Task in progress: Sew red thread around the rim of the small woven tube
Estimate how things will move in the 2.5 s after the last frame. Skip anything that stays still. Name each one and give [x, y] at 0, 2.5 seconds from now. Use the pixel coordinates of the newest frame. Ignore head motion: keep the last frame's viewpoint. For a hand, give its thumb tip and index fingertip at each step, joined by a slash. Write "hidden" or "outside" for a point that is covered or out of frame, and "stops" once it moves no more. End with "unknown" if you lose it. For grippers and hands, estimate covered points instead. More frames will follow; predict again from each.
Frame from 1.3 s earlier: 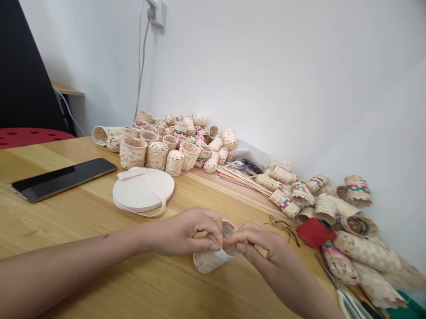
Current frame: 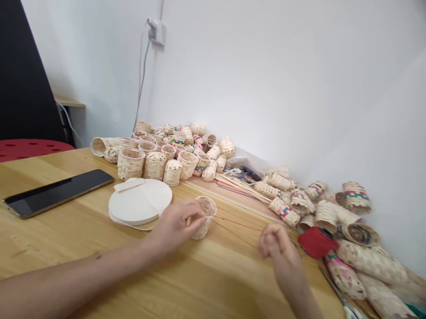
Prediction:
small woven bamboo tube: [203, 218] [215, 254]
red thread with needle: [238, 225] [265, 260]
left hand: [204, 217]/[203, 226] [267, 243]/[259, 250]
right hand: [266, 233]/[263, 240] [289, 231]/[291, 244]

